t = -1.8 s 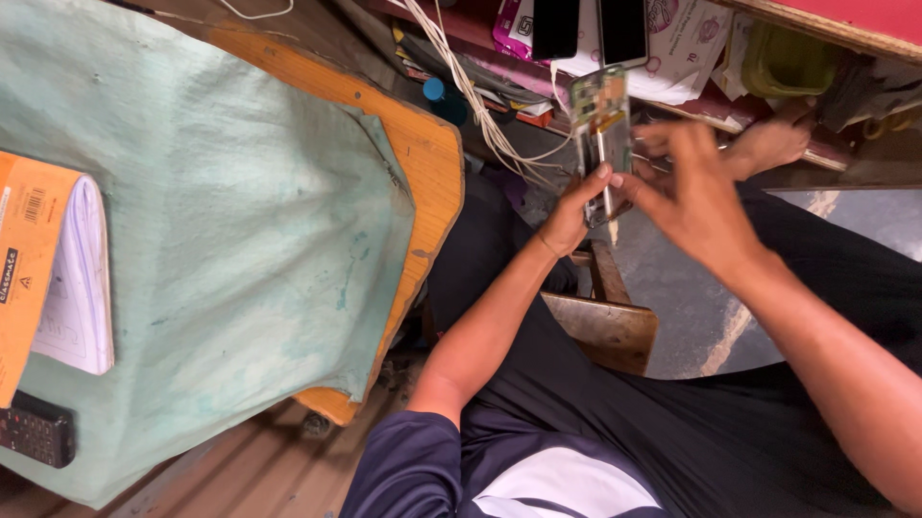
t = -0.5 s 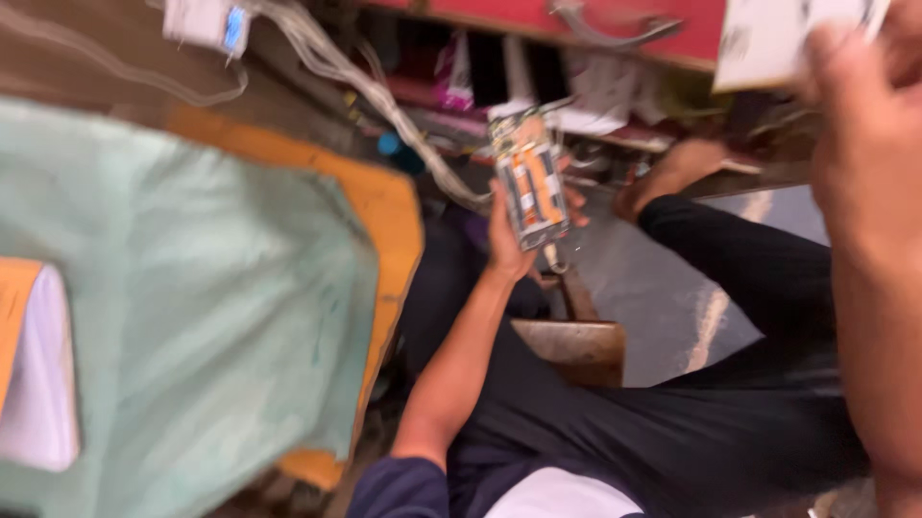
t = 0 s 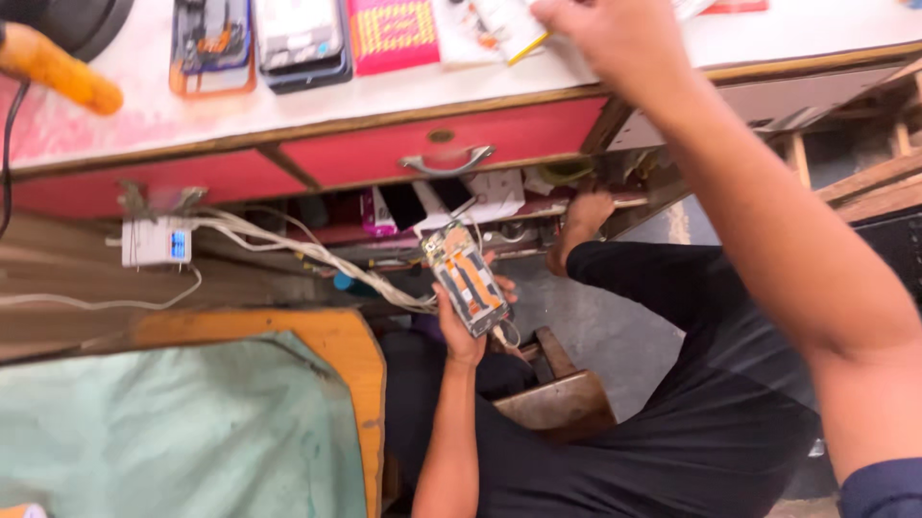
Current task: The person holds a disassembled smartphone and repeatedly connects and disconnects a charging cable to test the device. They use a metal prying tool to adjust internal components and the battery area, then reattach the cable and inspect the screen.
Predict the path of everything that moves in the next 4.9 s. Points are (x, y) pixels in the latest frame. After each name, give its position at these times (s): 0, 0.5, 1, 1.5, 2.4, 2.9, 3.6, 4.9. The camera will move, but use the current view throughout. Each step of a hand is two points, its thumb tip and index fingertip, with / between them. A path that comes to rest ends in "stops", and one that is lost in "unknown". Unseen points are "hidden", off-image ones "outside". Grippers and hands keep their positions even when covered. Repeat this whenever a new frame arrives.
opened smartphone with green circuit board: (465, 278) (463, 277) (465, 273) (474, 279) (493, 275) (474, 271) (456, 273) (460, 252)
grey phone frame with orange flex cables: hidden hidden hidden (793, 0) (532, 281) (516, 270) (492, 266) (477, 291)
phone battery with yellow edge and green sticker: hidden hidden hidden outside (524, 298) (514, 286) (501, 275) (491, 294)
white charging cable: (501, 338) (501, 334) (499, 328) (500, 341) (518, 370) (527, 348) hidden hidden
left hand: (429, 286)/(488, 256) (429, 283)/(482, 252) (431, 279)/(480, 251) (482, 288)/(481, 262) (511, 310)/(517, 307) (506, 302)/(507, 296) (499, 305)/(504, 293) (459, 291)/(484, 308)
right hand: (541, 12)/(563, 4) outside outside (743, 2)/outside (551, 230)/(545, 220) (534, 267)/(537, 249) (508, 299)/(499, 275) (491, 319)/(490, 311)

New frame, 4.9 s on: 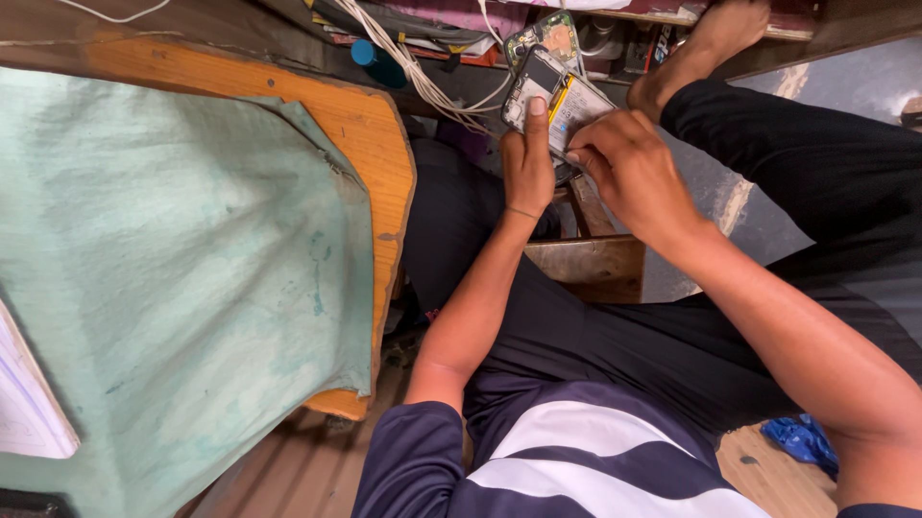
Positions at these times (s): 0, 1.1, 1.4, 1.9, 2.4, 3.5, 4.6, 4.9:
opened smartphone with green circuit board: (552, 43) (543, 43) (543, 43) (544, 42) (548, 42) (551, 42) (554, 55) (531, 61)
grey phone frame with orange flex cables: (562, 109) (552, 110) (551, 110) (552, 111) (550, 115) (553, 120) (555, 133) (532, 128)
phone battery with yellow edge and green sticker: (581, 118) (569, 121) (567, 121) (566, 126) (568, 130) (573, 137) (609, 118) (674, 81)
left hand: (535, 102)/(554, 135) (532, 101)/(553, 134) (532, 102)/(555, 124) (534, 103)/(553, 132) (536, 102)/(554, 130) (532, 98)/(542, 134) (526, 108)/(537, 135) (489, 107)/(518, 105)
right hand: (575, 154)/(579, 143) (585, 150)/(585, 147) (587, 149)/(584, 150) (582, 151)/(584, 149) (580, 152)/(584, 148) (590, 152)/(598, 150) (608, 130)/(623, 112) (664, 89)/(683, 79)

